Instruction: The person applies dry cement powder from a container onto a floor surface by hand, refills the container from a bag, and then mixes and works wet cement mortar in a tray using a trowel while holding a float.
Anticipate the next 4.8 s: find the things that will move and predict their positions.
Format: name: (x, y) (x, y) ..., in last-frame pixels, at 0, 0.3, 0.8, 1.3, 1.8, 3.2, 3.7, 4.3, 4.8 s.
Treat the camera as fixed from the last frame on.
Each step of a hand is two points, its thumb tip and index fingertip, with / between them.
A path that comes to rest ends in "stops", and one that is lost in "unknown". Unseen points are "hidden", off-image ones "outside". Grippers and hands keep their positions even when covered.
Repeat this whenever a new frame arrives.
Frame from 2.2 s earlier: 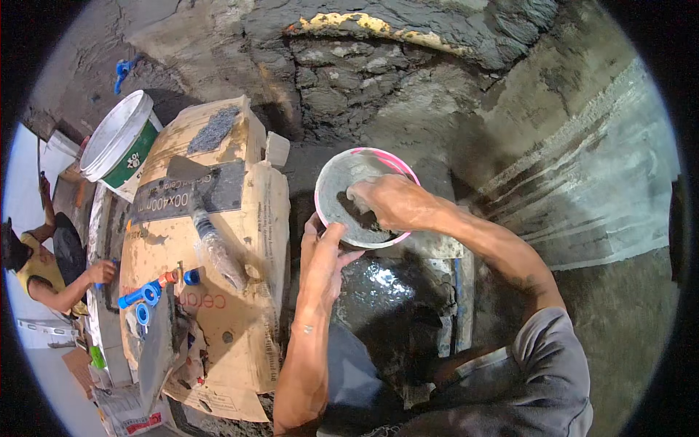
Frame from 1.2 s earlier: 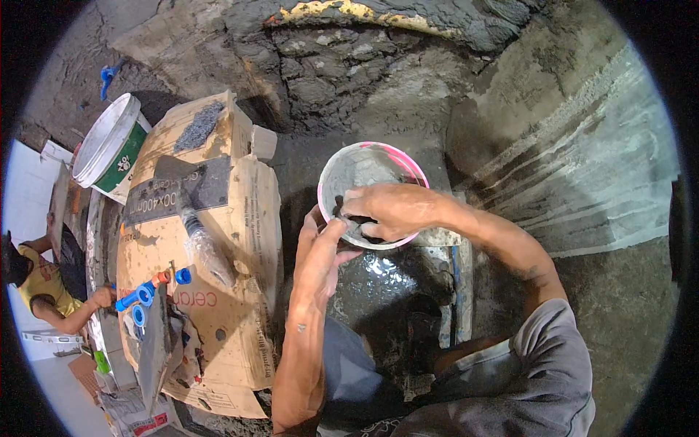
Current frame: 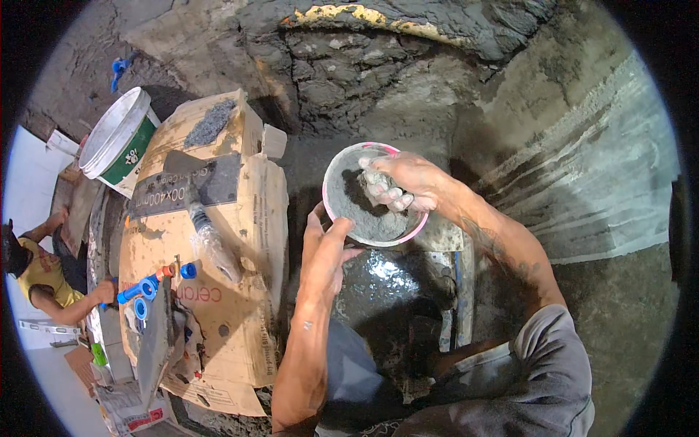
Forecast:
pink plastic container of cement powder: (376, 194) (373, 192) (371, 191) (369, 187) (302, 178) (244, 182) (252, 182) (273, 175) (293, 172)
left hand: (346, 216)/(339, 199) (344, 213)/(338, 197) (344, 213)/(339, 198) (342, 213)/(334, 196) (291, 225)/(268, 203) (238, 234)/(229, 212) (251, 229)/(237, 209) (264, 219)/(250, 199) (279, 217)/(266, 197)
right hand: (365, 158)/(374, 173) (362, 156)/(369, 175) (353, 185)/(365, 185) (377, 127)/(391, 149) (354, 257)/(358, 257) (386, 331)/(372, 332) (369, 165)/(363, 168) (394, 87)/(381, 103) (401, 121)/(405, 124)

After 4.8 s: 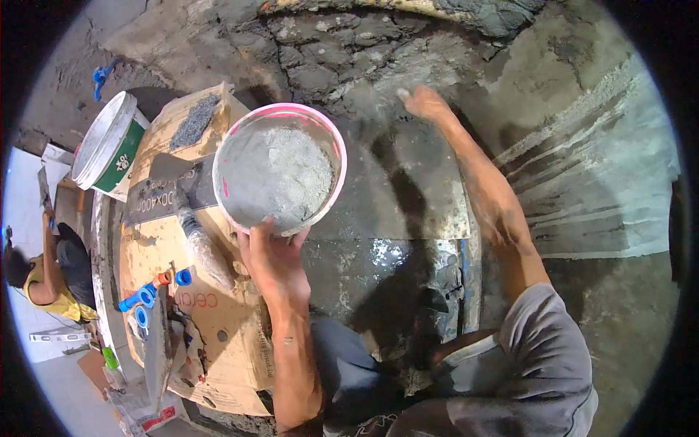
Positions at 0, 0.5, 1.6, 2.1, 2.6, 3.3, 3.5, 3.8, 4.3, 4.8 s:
pink plastic container of cement powder: (280, 170) (297, 167) (342, 171) (337, 168) (352, 173) stops
left hand: (267, 220)/(254, 198) (283, 210)/(272, 191) (327, 204)/(298, 176) (321, 201)/(293, 178) (325, 202)/(308, 180) stops
right hand: (397, 105)/(402, 108) (398, 121)/(394, 108) (327, 152)/(320, 145) (354, 151)/(360, 145) (330, 189)/(323, 170) (350, 204)/(328, 189) (352, 211)/(328, 191) (352, 217)/(329, 199) (352, 219)/(328, 204) (340, 189)/(326, 188)

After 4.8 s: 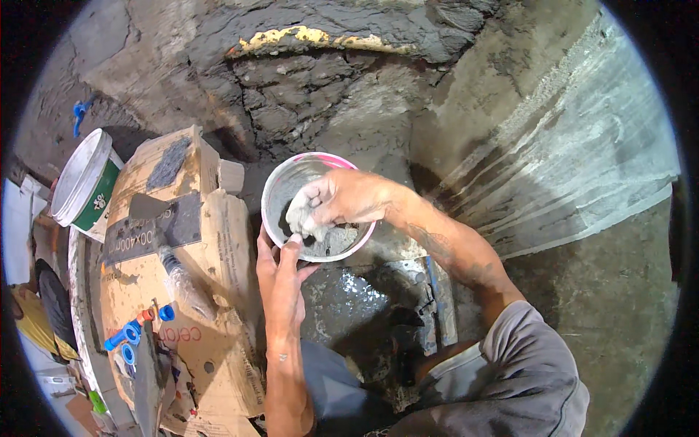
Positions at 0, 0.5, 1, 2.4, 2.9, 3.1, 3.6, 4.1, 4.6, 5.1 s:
pink plastic container of cement powder: (318, 206) (318, 207) (310, 207) (239, 213) (244, 209) (239, 212) (236, 216) (242, 211) (231, 212) (241, 206)
left hand: (295, 235)/(279, 214) (296, 234)/(282, 216) (289, 235)/(274, 215) (230, 255)/(217, 239) (234, 253)/(226, 236) (227, 258)/(217, 240) (230, 257)/(217, 238) (228, 258)/(222, 240) (228, 253)/(222, 235) (232, 255)/(214, 236)
right hand: (306, 219)/(294, 219) (308, 164)/(310, 177) (330, 135)/(337, 149) (340, 324)/(346, 320) (342, 177)/(333, 172) (326, 307)/(330, 310) (320, 132)/(320, 136) (328, 295)/(326, 291) (330, 256)/(329, 255) (356, 233)/(344, 222)

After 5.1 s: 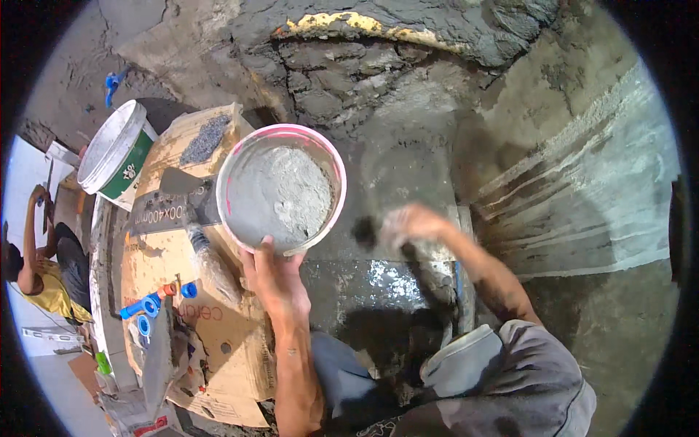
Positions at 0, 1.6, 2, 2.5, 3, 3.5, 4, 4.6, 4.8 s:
pink plastic container of cement powder: (281, 190) hidden hidden hidden hidden hidden hidden outside outside

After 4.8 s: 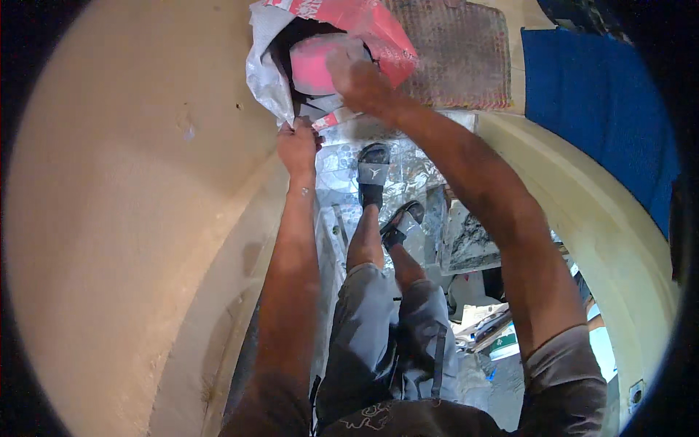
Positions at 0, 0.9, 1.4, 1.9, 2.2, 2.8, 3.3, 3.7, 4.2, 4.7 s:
pink plastic container of cement powder: (325, 66) (322, 83) (321, 88) (291, 109) (291, 109) hidden hidden hidden hidden hidden
red and white cement bag: (328, 57) (318, 62) (322, 61) (323, 94) stops
left hand: (297, 118)/(305, 124) (296, 111)/(301, 116) (299, 119)/(304, 125) (374, 209)/(358, 199) (366, 225)/(357, 214) (404, 242)/(390, 235) (513, 303)/(505, 289) (453, 298)/(451, 291) (478, 322)/(473, 307) (460, 350)/(457, 344)
right hand: (335, 83)/(333, 59) (340, 103)/(339, 94) (325, 113)/(321, 96) (431, 253)/(433, 237) (474, 333)/(477, 333) (360, 358)/(359, 356) (357, 371)/(349, 367) (367, 385)/(366, 379) (372, 396)/(370, 386) (409, 372)/(406, 366)

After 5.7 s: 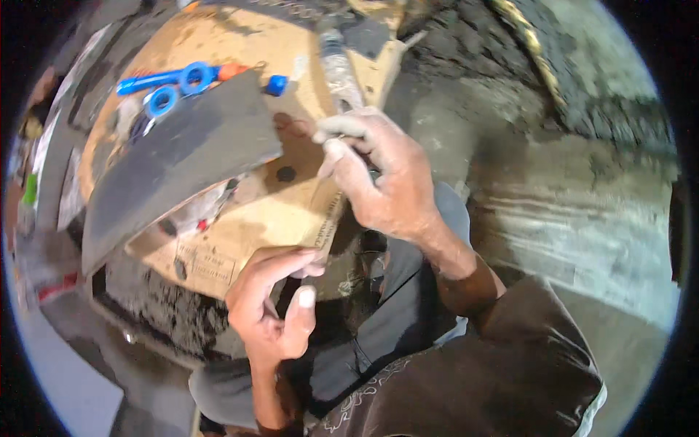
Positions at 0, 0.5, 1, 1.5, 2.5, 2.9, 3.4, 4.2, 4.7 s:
left hand: (305, 282)/(300, 251) (348, 305)/(355, 283) (345, 289)/(349, 271) (322, 292)/(323, 275) (345, 262)/(346, 245) (354, 261)/(356, 244) (335, 263)/(332, 248) (355, 264)/(347, 248) (351, 274)/(342, 257)
right hand: (336, 145)/(324, 128) (471, 174)/(487, 147) (439, 135)/(450, 113) (361, 99)/(361, 78) (399, 34)/(400, 16) (399, 88)/(402, 76) (366, 55)/(366, 55) (346, 16)/outside (266, 156)/(252, 119)

